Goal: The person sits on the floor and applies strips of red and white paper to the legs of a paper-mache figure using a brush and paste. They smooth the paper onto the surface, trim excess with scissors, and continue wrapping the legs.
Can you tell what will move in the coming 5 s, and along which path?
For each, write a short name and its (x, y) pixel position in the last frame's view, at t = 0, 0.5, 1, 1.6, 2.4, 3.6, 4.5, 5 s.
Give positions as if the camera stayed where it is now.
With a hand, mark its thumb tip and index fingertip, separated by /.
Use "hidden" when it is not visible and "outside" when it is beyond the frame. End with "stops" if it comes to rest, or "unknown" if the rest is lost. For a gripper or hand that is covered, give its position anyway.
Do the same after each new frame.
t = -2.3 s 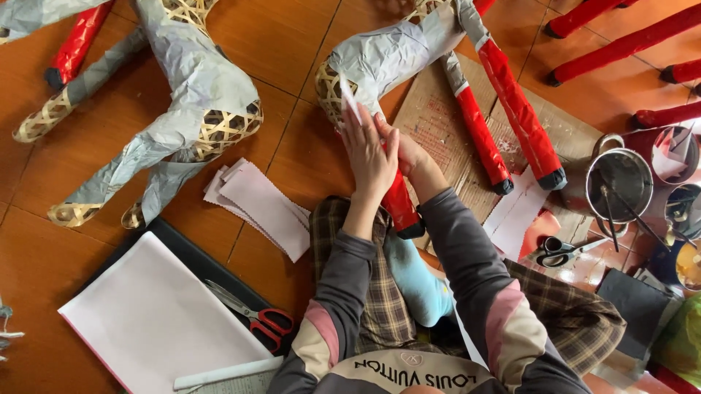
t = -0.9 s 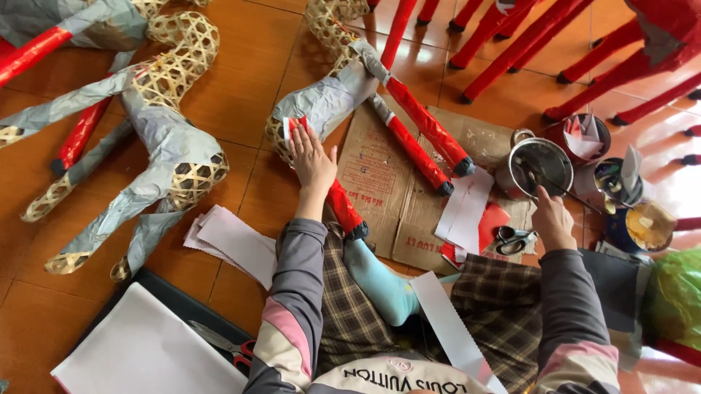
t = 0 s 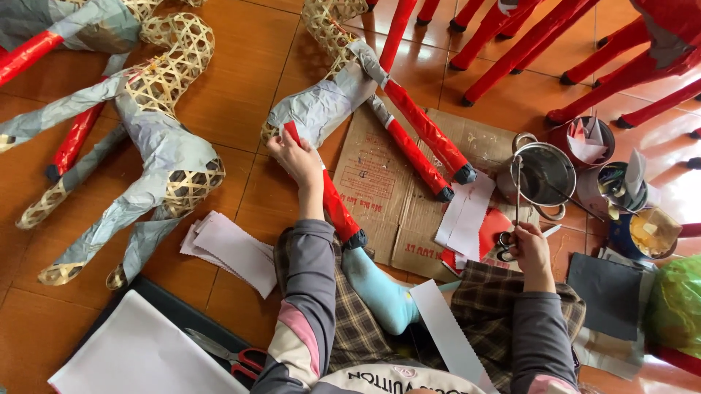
short red paper piece with white back: (292, 135) (285, 133) (271, 138) (272, 135) (270, 137) (280, 135) (285, 125) (289, 132)
thin paste brush: (518, 195) (549, 180) (339, 163) (284, 146) (292, 151) (522, 154) (513, 184) (513, 184)
left hand: (302, 139)/(286, 130) (295, 136)/(287, 131) (271, 138)/(280, 139) (285, 149)/(266, 131) (285, 153)/(267, 133) (271, 143)/(276, 130) (289, 124)/(271, 105) (286, 110)/(277, 113)
right hand: (519, 225)/(518, 221) (540, 202)/(541, 197) (369, 183)/(361, 171) (316, 154)/(306, 150) (322, 161)/(312, 155) (511, 165)/(513, 148) (327, 200)/(323, 178) (322, 201)/(321, 178)

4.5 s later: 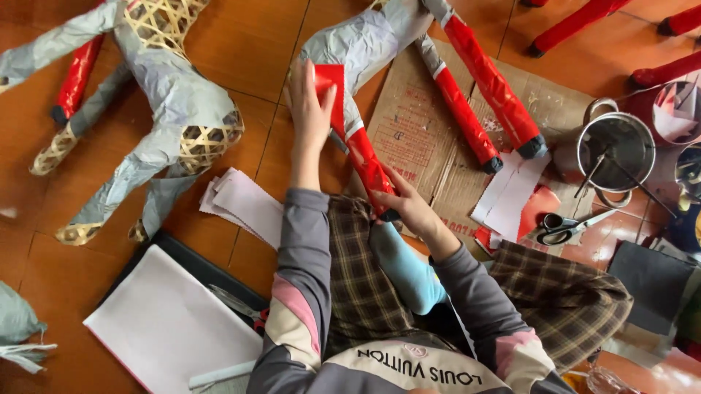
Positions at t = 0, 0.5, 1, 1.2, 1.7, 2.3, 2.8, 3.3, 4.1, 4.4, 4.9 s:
bamboo and paper horse figure with four red legs: (370, 46) (365, 49) (369, 47) (375, 43) (372, 38) (376, 45) (376, 49) (395, 27) (331, 94) (332, 102) (363, 79)
short red paper piece with white back: (330, 90) (333, 98) (333, 101) (334, 96) (334, 88) (341, 81) (341, 92) (360, 46) (282, 113) (281, 112) (295, 84)
long white and red paper strip: (466, 334) (466, 334) (466, 334) (466, 334) (466, 334) (466, 334) (466, 334) (466, 334) hidden hidden (495, 366)
left hand: (334, 89)/(315, 64) (331, 69)/(321, 73) (338, 54)/(314, 37) (335, 41)/(310, 35) (334, 89)/(335, 76) (358, 97)/(350, 80) (351, 90)/(349, 84) (355, 147)/(317, 140) (329, 244)/(302, 212) (315, 235)/(293, 205) (348, 267)/(373, 256)
right hand: (377, 196)/(373, 164) (371, 196)/(369, 163) (370, 198)/(377, 166) (371, 197)/(378, 164) (373, 192)/(379, 160) (373, 193)/(379, 163) (379, 193)/(381, 166) (407, 151)/(407, 124) (381, 252)/(393, 194) (379, 250)/(392, 193) (474, 313)/(485, 275)

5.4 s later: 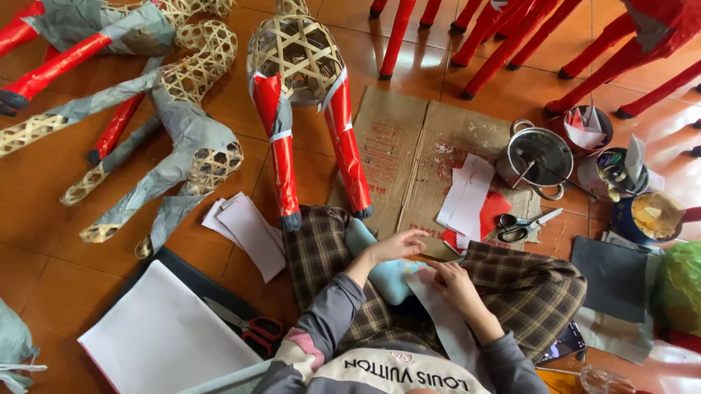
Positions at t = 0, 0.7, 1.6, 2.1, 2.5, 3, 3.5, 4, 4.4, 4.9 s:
long white and red paper strip: (444, 315) (421, 240) (435, 139) (429, 143) (419, 171) (381, 215) (383, 215) (388, 211) (399, 213) (414, 200)
left hand: (422, 251)/(428, 234) (381, 188)/(367, 179) (375, 187)/(376, 192) (371, 183)/(376, 185) (383, 197)/(377, 192) (397, 224)/(400, 212) (391, 219)/(394, 220) (393, 203)/(396, 202) (392, 217)/(392, 213) (390, 203)/(392, 204)
right hand: (432, 287)/(426, 262) (429, 248)/(428, 233) (472, 103)/(471, 100) (459, 97)/(467, 67) (435, 117)/(446, 88) (388, 213)/(392, 208) (389, 210)/(397, 218) (395, 204)/(397, 212) (408, 203)/(410, 207) (369, 211)/(382, 219)

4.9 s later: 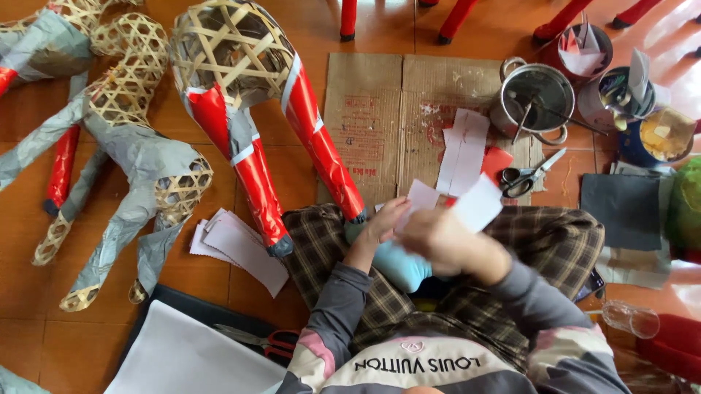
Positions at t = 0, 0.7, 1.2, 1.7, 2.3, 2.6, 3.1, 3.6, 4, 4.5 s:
thin paste brush: (521, 123) (521, 123) (521, 123) (533, 122) (557, 135) (545, 132) (545, 151) (533, 139) (546, 137) (533, 130)
long white and red paper strip: (444, 208) (407, 233) (413, 195) (420, 166) (409, 168) stops
left hand: (409, 202)/(409, 200) (418, 207)/(411, 193) (417, 199)/(406, 175) (407, 191)/(399, 183) (400, 192)/(388, 184) (398, 196)/(383, 190) (404, 199)/(388, 192) (407, 199)/(400, 196) (410, 199)/(397, 194) (411, 201)/(395, 194)
right hand: (401, 239)/(417, 244) (369, 294)/(371, 281) (415, 144)/(421, 144) (481, 116)/(492, 109) (560, 160)/(559, 143) (537, 147)/(540, 138) (534, 169)/(538, 160) (525, 170)/(519, 168) (543, 162)/(534, 157) (528, 159)/(523, 158)

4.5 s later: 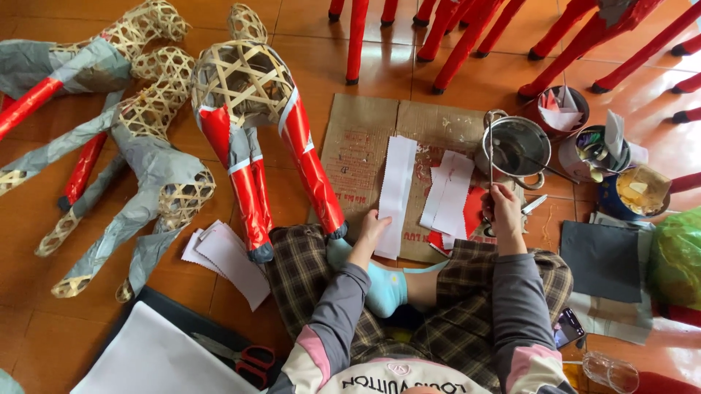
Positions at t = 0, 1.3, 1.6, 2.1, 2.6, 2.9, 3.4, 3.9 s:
thin paste brush: (491, 156) (401, 156) (399, 192) (408, 237) (410, 254) (403, 256) (427, 245) (403, 190)
left hand: (394, 219)/(381, 213) (396, 228)/(391, 222) (397, 224)/(391, 226) (388, 221)/(385, 223) (385, 215)/(382, 216) (389, 224)/(388, 224) (388, 225)/(388, 225) (389, 244)/(390, 242)
right hand: (495, 185)/(492, 184) (415, 185)/(414, 174) (414, 230)/(414, 210) (433, 267)/(424, 255) (430, 287)/(426, 278) (427, 288)/(422, 280) (447, 278)/(443, 264) (420, 225)/(412, 205)

